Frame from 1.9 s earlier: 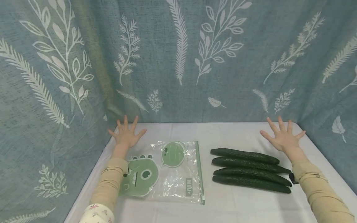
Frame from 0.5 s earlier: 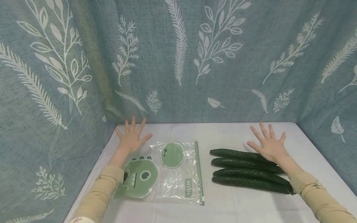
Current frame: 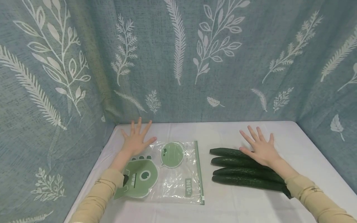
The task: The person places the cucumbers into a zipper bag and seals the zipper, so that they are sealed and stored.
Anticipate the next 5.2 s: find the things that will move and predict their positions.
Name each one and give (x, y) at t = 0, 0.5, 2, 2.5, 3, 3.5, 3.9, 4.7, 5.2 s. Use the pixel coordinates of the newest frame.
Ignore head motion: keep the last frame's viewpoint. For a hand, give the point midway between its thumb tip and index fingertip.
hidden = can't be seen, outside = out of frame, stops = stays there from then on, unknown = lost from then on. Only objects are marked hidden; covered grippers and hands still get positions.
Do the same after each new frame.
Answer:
left hand: (147, 128) (156, 131) (184, 155) (189, 170) (190, 175) (190, 176) (190, 177) (187, 176) (185, 173)
right hand: (231, 139) (221, 147) (200, 177) (199, 183) (193, 187) (188, 189) stops

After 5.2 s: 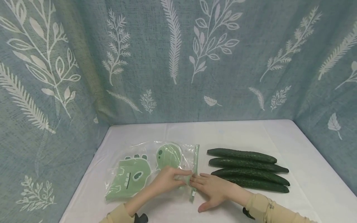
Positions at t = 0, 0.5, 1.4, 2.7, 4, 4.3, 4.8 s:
right hand: (186, 193) (186, 191) (186, 190) (202, 174) (247, 178) (247, 179) (245, 182)

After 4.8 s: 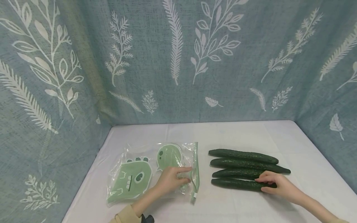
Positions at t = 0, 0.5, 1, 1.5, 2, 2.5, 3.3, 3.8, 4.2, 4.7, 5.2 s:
dark green cucumber: (250, 185) (250, 186) (250, 187) (250, 187) (249, 187) (250, 186) (251, 182) (249, 178) (247, 178) (241, 177) (234, 179)
right hand: (247, 183) (249, 185) (250, 188) (250, 186) (250, 186) (251, 184) (252, 180) (250, 176) (247, 176) (242, 176) (234, 177)

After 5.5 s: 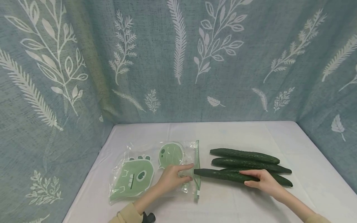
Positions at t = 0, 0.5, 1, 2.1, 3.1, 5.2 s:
dark green cucumber: (233, 176) (224, 175) (215, 175) (198, 176) (184, 175) hidden
right hand: (231, 174) (224, 174) (216, 173) (196, 173) (185, 175) unknown

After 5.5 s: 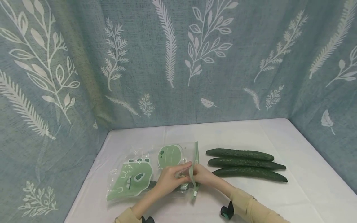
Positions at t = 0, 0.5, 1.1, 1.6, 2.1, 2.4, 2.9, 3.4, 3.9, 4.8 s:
right hand: (175, 172) (178, 176) (182, 174) (193, 170) (203, 169) (209, 167) (219, 166) (230, 164) (242, 164) (252, 167)

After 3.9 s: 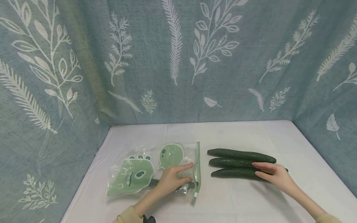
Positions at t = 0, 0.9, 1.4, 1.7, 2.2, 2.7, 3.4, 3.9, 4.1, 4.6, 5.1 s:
right hand: (245, 166) (255, 169) (253, 172) (252, 173) (254, 175) (255, 178) (255, 177) (255, 177) stops

